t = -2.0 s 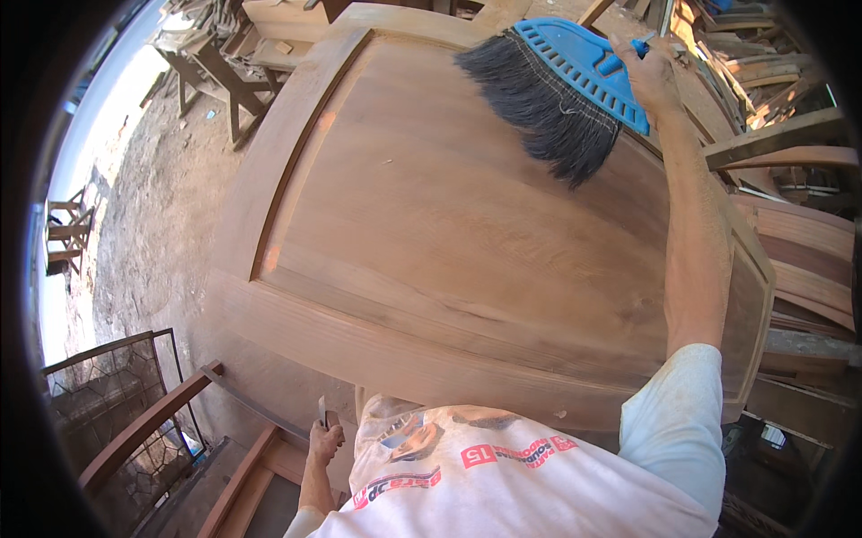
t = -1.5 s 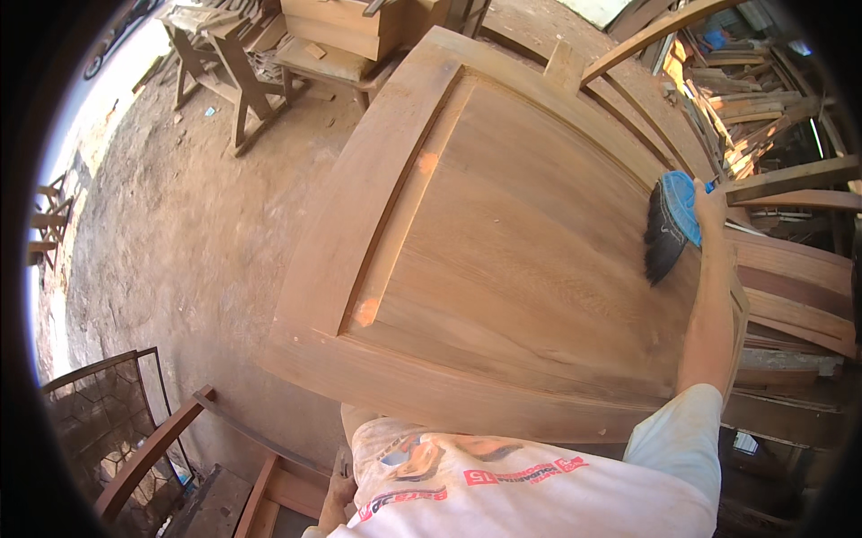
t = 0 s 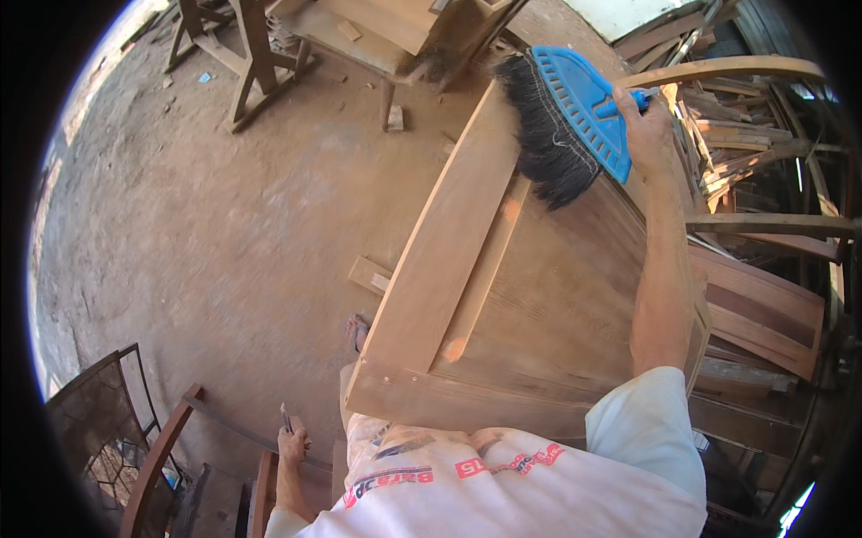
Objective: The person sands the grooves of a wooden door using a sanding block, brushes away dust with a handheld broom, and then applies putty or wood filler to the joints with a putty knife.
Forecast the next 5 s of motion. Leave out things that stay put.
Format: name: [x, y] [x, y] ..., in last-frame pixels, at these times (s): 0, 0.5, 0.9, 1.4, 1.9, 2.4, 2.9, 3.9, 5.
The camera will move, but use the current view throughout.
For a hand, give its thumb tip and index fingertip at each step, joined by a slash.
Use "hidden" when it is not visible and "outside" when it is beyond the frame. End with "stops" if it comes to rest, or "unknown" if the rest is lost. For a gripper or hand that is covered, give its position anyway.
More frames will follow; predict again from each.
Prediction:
blue hand broom with black bristles: [563, 121] [597, 111] [561, 246] [592, 221] [578, 162] [556, 322] [624, 497] [600, 458] [559, 365]
putty knife with wooden handle: [285, 418] [292, 420] [302, 427] [296, 431] [290, 419] [285, 392] [318, 384] [453, 438] [602, 391]
brown sanding block: hidden hidden hidden hidden hidden hidden [322, 390] [453, 430] [593, 400]
left hand: [304, 434]/[300, 433] [310, 435]/[306, 435] [317, 440]/[314, 440] [312, 441]/[308, 441] [306, 433]/[303, 433] [299, 400]/[296, 403] [327, 402]/[320, 402] [441, 460]/[442, 431] [589, 411]/[595, 391]
right hand: [619, 96]/[625, 108] [632, 86]/[642, 95] [616, 140]/[610, 150] [642, 129]/[638, 132] [653, 118]/[648, 122] [617, 319]/[613, 309] [628, 517]/[623, 513] [601, 484]/[597, 468] [534, 463]/[528, 463]

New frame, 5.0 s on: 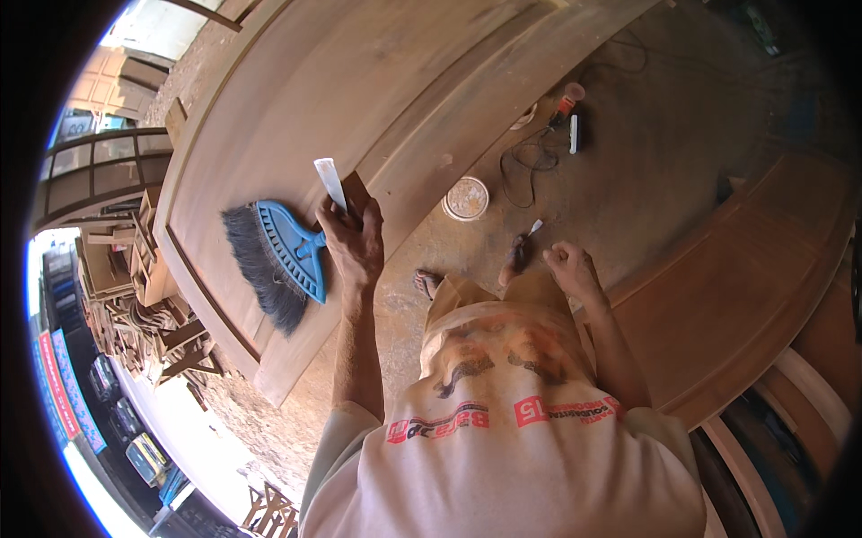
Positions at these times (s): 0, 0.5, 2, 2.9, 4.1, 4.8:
blue hand broom with black bristles: [276, 260] [276, 260] [362, 234] hidden [605, 264] [620, 101]
putty knife with wooden handle: [331, 188] [326, 142] [232, 273] [245, 150] [234, 147] [241, 147]
brown sanding block: [356, 195] [345, 141] [254, 270] [256, 150] [248, 155] [256, 152]
left hand: [372, 204]/[339, 192] [366, 143]/[337, 145] [258, 273]/[246, 264] [273, 152]/[244, 161] [268, 160]/[241, 163] [272, 152]/[250, 165]
right hand: [545, 251]/[554, 252] [573, 272]/[573, 281] [426, 310]/[436, 304] [415, 215]/[422, 217] [598, 296]/[595, 307] [644, 138]/[612, 143]

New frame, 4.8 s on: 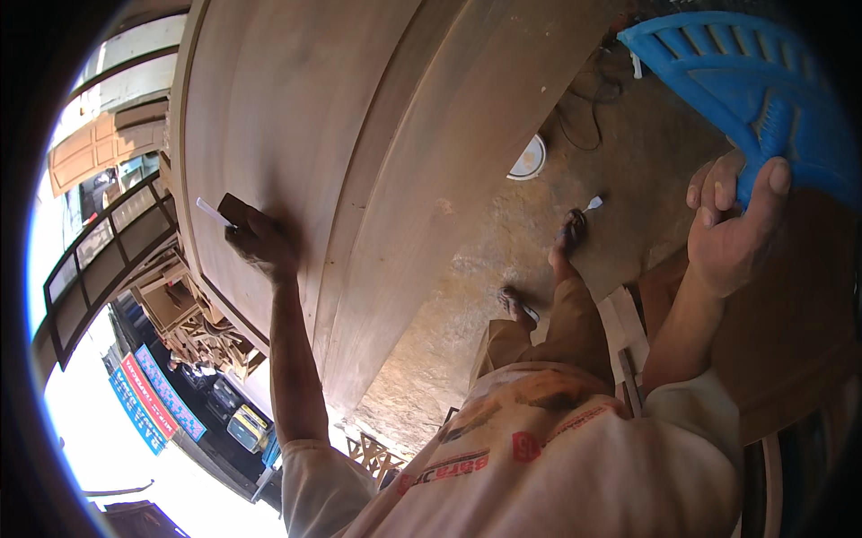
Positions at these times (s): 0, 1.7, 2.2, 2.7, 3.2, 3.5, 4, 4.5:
blue hand broom with black bristles: [748, 87] hidden outside stops
putty knife with wooden handle: [218, 217] hidden [205, 206] [187, 206] hidden hidden hidden [272, 257]
brown sanding block: [237, 211] hidden [224, 203] [208, 209] hidden hidden hidden [296, 258]
white bucket of orange putty: [527, 157] [527, 157] [586, 235] [639, 254] [639, 231] stops
round white bucket lid: [527, 157] [527, 157] [588, 237] [648, 258] [646, 236] stops
small white glue bottle: [594, 203] [594, 203] [594, 203] [594, 203] [594, 203] [595, 209] [605, 202] [540, 292]
left hand: [250, 209]/[239, 221] [220, 242]/[209, 250] [237, 201]/[224, 216] [224, 204]/[224, 219] [199, 221]/[192, 238] [191, 213]/[179, 231] [209, 230]/[197, 241] [306, 273]/[309, 256]
right hand: [780, 164]/[722, 156] [508, 171]/[520, 182] [585, 241]/[579, 257] [637, 267]/[634, 273] [608, 251]/[605, 255] [586, 212]/[601, 212] [615, 197]/[613, 194] [555, 397]/[555, 366]

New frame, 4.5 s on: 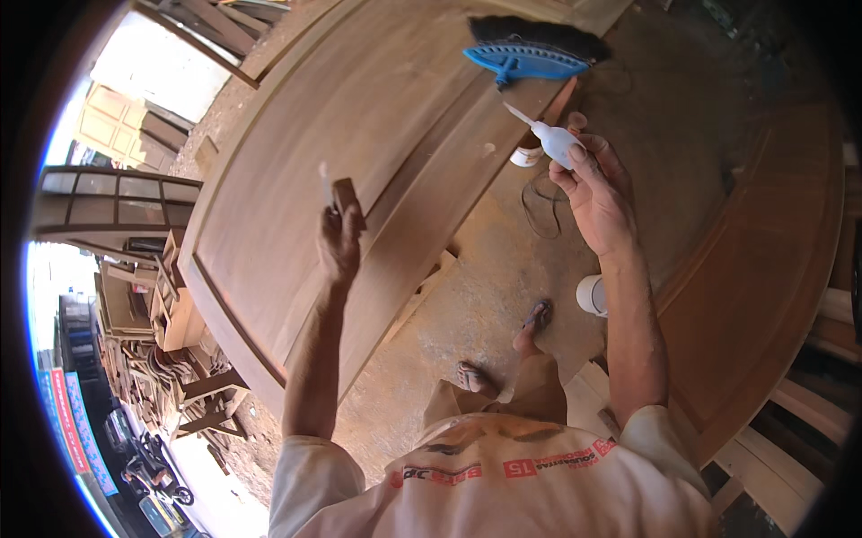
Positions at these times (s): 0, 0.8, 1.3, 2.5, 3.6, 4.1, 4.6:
putty knife with wooden handle: [329, 192] [352, 429] [352, 367] [414, 79] [378, 39] hidden hidden
brown sanding block: [347, 202] [370, 430] [373, 377] [434, 94] [384, 57] hidden hidden
small white glue bottle: [556, 143] [272, 303] [522, 339] [644, 194] [540, 158] hidden hidden
left hand: [357, 209]/[352, 213] [379, 438]/[370, 436] [382, 388]/[369, 376] [446, 93]/[432, 101] [408, 73]/[372, 68] [401, 62]/[360, 68] [394, 62]/[358, 63]
right hand: [582, 151]/[575, 142] [282, 324]/[270, 308] [517, 344]/[523, 338] [638, 199]/[640, 203] [538, 166]/[537, 166] [536, 178]/[537, 175] [625, 301]/[627, 311]

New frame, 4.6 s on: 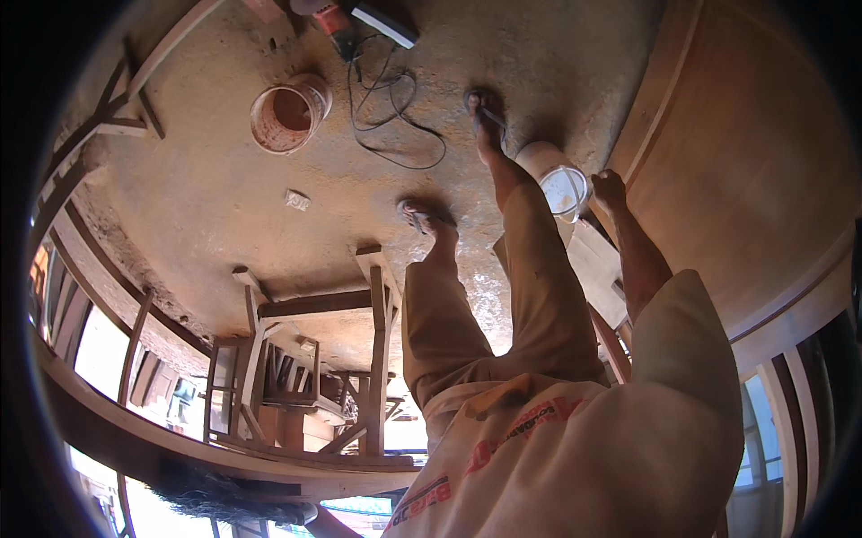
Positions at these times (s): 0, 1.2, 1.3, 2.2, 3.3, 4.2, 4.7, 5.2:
white bucket of orange putty: [552, 179] [666, 159] [698, 142] hidden hidden hidden hidden hidden
round white bucket lid: [563, 191] [674, 165] [707, 150] hidden hidden hidden hidden hidden
left hand: [230, 474]/[224, 475] [238, 438]/[251, 427] [240, 435]/[253, 424] unknown
right hand: [587, 172]/[597, 174] [675, 157]/[671, 164] [717, 137]/[711, 141] unknown

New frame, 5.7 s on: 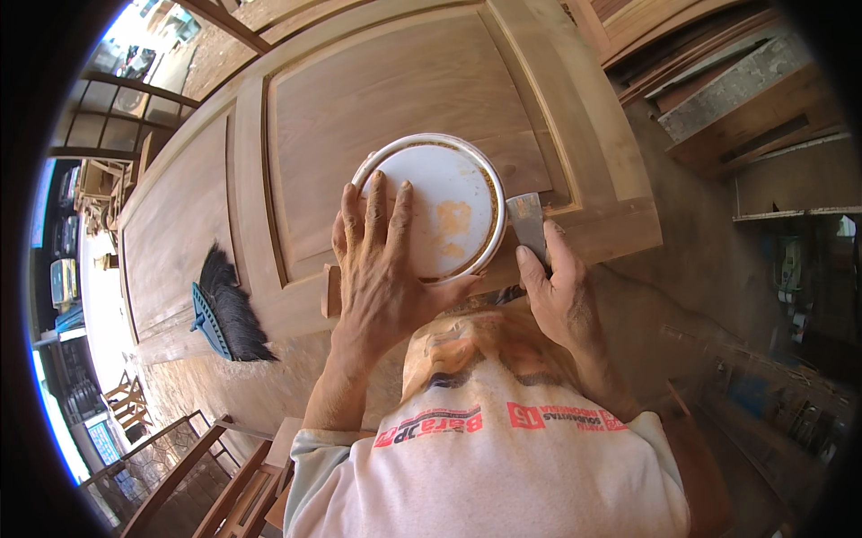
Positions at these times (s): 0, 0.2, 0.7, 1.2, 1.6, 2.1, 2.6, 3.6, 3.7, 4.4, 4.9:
putty knife with wooden handle: [531, 231] [531, 231] [533, 240] [528, 238] [567, 199] [470, 169] [408, 212] [422, 215] [424, 215] [454, 183] [529, 213]
round white bucket lid: [428, 208] [428, 208] [428, 208] [424, 208] [364, 211] [292, 225] [249, 273] [260, 257] stops
left hand: [464, 279]/[406, 189] [463, 280]/[404, 191] [460, 282]/[404, 191] [479, 296]/[407, 186] [428, 286]/[345, 204] [286, 262]/[297, 235] [251, 290]/[251, 278] [250, 287]/[249, 277] [255, 288]/[254, 278] stops
right hand: [524, 253]/[539, 221] [524, 249]/[532, 219] [525, 229]/[525, 247] [523, 220]/[514, 240] [563, 187]/[539, 173] [511, 178]/[498, 164] [438, 213]/[435, 209] [446, 224]/[449, 220] [442, 210]/[450, 207] [480, 186]/[489, 178] [538, 225]/[547, 233]

